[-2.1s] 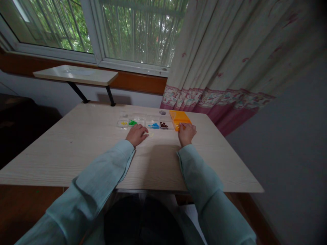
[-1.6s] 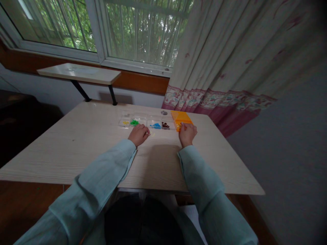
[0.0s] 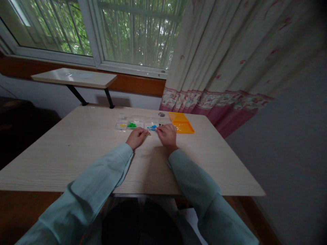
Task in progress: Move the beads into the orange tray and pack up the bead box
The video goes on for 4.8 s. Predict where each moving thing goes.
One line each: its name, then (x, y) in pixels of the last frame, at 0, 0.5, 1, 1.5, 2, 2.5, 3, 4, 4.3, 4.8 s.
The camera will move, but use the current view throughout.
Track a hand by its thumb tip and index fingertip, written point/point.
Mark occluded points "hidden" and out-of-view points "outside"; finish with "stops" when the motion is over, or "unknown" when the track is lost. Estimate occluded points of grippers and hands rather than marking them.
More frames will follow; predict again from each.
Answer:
left hand: (147, 131)/(149, 134) (147, 135)/(149, 134) (148, 137)/(149, 136) (150, 139)/(149, 138) (146, 130)/(146, 133) (148, 130)/(146, 136) (147, 131)/(146, 134) (148, 137)/(149, 135) (149, 138)/(150, 136) (148, 135)/(147, 136)
right hand: (157, 130)/(157, 129) (181, 128)/(181, 128) (182, 125)/(181, 125) (159, 129)/(158, 129) (149, 135)/(148, 131) (149, 135)/(148, 133) (170, 126)/(170, 125) (174, 125)/(173, 125) (163, 127)/(162, 127) (160, 129)/(159, 129)

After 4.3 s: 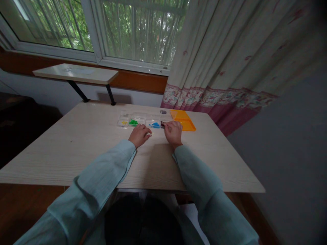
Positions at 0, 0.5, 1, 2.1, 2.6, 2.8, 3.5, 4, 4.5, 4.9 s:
left hand: (151, 135)/(151, 133) (150, 132)/(149, 133) (150, 128)/(150, 130) (149, 134)/(151, 132) (149, 134)/(150, 133) (149, 134)/(150, 133) (148, 134)/(149, 133) (149, 134)/(149, 134) (148, 128)/(148, 130) (149, 127)/(150, 131)
right hand: (165, 125)/(164, 125) (162, 126)/(161, 126) (152, 130)/(150, 127) (182, 125)/(181, 125) (182, 124)/(181, 124) (179, 123)/(177, 124) (169, 124)/(168, 124) (167, 125)/(166, 125) (152, 132)/(150, 130) (151, 131)/(149, 128)

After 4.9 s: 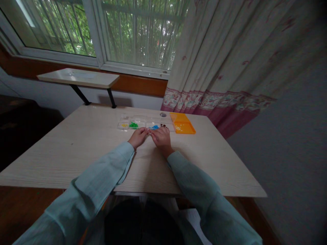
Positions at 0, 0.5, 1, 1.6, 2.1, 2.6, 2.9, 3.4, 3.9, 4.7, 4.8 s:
left hand: (149, 129)/(150, 133) (149, 129)/(150, 133) (146, 132)/(147, 132) (148, 137)/(150, 133) (151, 137)/(150, 137) (148, 129)/(146, 134) (150, 130)/(147, 136) (150, 132)/(150, 133) (150, 137)/(152, 135) stops
right hand: (151, 134)/(149, 131) (164, 127)/(163, 126) (181, 127)/(180, 127) (173, 127)/(172, 127) (165, 128)/(163, 128) (150, 136)/(149, 132) (150, 135)/(149, 134) (164, 127)/(164, 127) (186, 127)/(186, 127) (184, 126)/(183, 126) (182, 125)/(181, 126)

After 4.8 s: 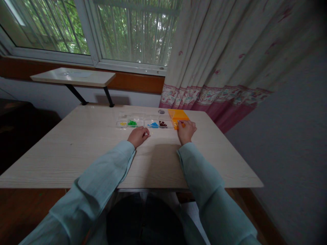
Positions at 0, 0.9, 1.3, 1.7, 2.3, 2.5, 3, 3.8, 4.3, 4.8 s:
left hand: (149, 136)/(148, 135) (148, 130)/(147, 134) (148, 130)/(147, 134) (148, 132)/(149, 133) (149, 134)/(150, 132) (149, 135)/(152, 131) (152, 138)/(151, 135) (148, 129)/(146, 133) stops
right hand: (180, 121)/(180, 122) (150, 133)/(149, 132) (150, 134)/(149, 133) (169, 124)/(168, 124) (184, 123)/(184, 124) (182, 122)/(182, 124) (170, 124)/(170, 125) (149, 133)/(148, 130) (150, 132)/(149, 131) (160, 125)/(160, 125)

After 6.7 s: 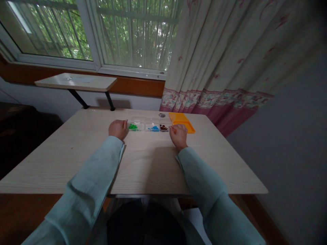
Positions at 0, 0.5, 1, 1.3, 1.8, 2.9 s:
left hand: (127, 122)/(127, 125) (125, 127)/(125, 119) (139, 119)/(136, 110) (141, 121)/(138, 114) (139, 127)/(140, 122) (142, 127)/(140, 121)
right hand: (171, 128)/(170, 128) (171, 128)/(170, 128) (160, 129)/(159, 126) (160, 125)/(161, 117) (154, 123)/(155, 112) (160, 130)/(157, 124)

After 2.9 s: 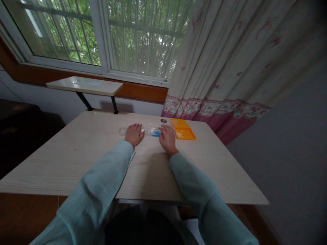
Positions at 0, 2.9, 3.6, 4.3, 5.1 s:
clear box of brown beads: (167, 133) (167, 133) (168, 132) (184, 132) (184, 133)
left hand: (144, 132)/(142, 125) (144, 132)/(144, 127) (139, 131)/(138, 124) (137, 136)/(133, 126) (139, 136)/(135, 126)
right hand: (162, 135)/(159, 129) (185, 131)/(184, 128) (164, 137)/(165, 128) (182, 133)/(182, 127) (158, 139)/(160, 133)

